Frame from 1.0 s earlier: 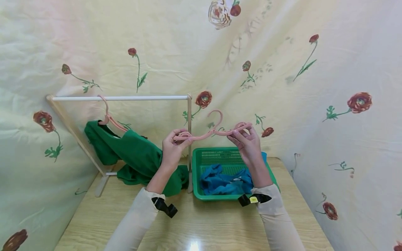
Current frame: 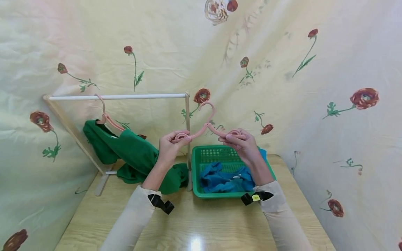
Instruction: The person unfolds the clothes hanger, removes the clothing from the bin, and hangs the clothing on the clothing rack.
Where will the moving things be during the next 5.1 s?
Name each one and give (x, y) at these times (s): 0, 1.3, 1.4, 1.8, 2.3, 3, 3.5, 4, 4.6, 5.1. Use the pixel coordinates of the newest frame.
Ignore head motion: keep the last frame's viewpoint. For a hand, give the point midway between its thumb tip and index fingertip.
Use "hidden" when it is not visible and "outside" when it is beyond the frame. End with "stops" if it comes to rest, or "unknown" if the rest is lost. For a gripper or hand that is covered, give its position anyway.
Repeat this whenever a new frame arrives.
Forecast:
pink folding hanger: (207, 124) (212, 130) stops
right hand: (235, 135) (236, 138) (236, 138) (236, 136) (240, 132) (248, 128) (250, 132) (255, 135) stops

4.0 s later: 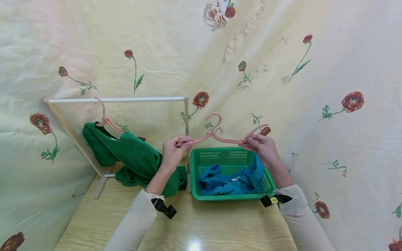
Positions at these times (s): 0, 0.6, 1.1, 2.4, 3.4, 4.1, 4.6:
pink folding hanger: (212, 132) (210, 130) (211, 130) (217, 135) (221, 134) (222, 131) (223, 131)
left hand: (199, 140) (199, 139) (200, 140) (206, 151) (208, 148) (205, 140) (201, 137)
right hand: (253, 137) (255, 136) (256, 137) (263, 136) (267, 137) (268, 135) (270, 134)

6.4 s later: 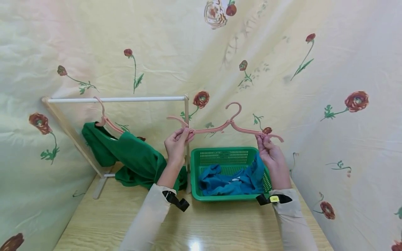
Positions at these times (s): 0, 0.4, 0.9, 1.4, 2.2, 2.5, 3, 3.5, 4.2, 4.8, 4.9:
pink folding hanger: (231, 121) (230, 120) (230, 119) (228, 117) (229, 117) (229, 117) (225, 116) (226, 123) (234, 130) stops
left hand: (194, 127) (194, 127) (195, 129) (193, 127) (195, 128) (196, 129) (193, 129) (193, 132) (198, 136) (201, 138) (201, 138)
right hand: (271, 136) (269, 136) (268, 135) (266, 136) (266, 139) (266, 139) (268, 138) (266, 126) (244, 129) (240, 132) (240, 132)

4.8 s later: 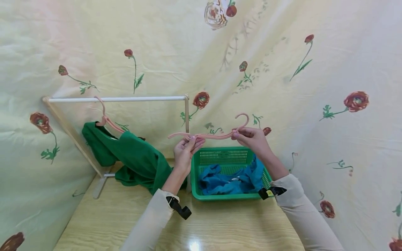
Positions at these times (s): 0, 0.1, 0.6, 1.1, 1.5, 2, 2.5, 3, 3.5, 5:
pink folding hanger: (236, 131) (236, 131) (237, 132) (241, 131) (246, 133) (250, 138) (251, 146) (251, 147) (252, 148) (261, 146)
blue shirt: (229, 181) (229, 181) (229, 181) (229, 181) (229, 181) (229, 181) (229, 181) (229, 181) (233, 181) (228, 173)
left hand: (201, 138) (201, 138) (202, 137) (210, 139) (225, 153) (238, 171) (242, 182) (245, 183) (244, 185) (233, 149)
right hand: (240, 132) (240, 132) (242, 132) (246, 132) (251, 133) (255, 138) (256, 145) (256, 147) (257, 147) (266, 145)

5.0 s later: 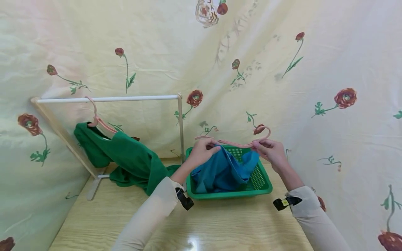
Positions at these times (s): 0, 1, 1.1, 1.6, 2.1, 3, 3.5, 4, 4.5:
blue shirt: (221, 171) (209, 174) (209, 174) (208, 174) (208, 174) (210, 177) stops
left hand: (227, 147) (208, 140) (207, 141) (203, 142) (202, 143) (211, 152) (206, 145) (209, 146) (205, 148)

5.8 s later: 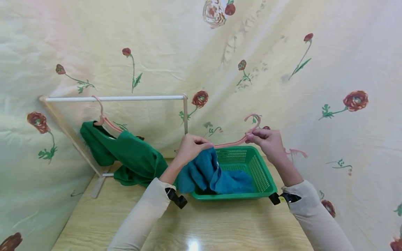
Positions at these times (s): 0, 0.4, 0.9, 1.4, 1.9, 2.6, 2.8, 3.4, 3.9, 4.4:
pink folding hanger: (249, 135) (249, 138) (247, 138) (247, 138) (248, 138) (249, 139) (250, 137) (244, 131) (239, 134) (235, 136)
blue shirt: (210, 174) (210, 174) (212, 174) (213, 173) (214, 173) (215, 172) (215, 171) (218, 164) (217, 165) (215, 167)
left hand: (219, 145) (219, 143) (222, 143) (227, 142) (235, 144) (232, 146) (235, 144) (245, 137) (242, 137) (239, 138)
right hand: (253, 135) (255, 137) (252, 138) (254, 136) (254, 137) (255, 138) (256, 136) (250, 131) (244, 133) (242, 134)

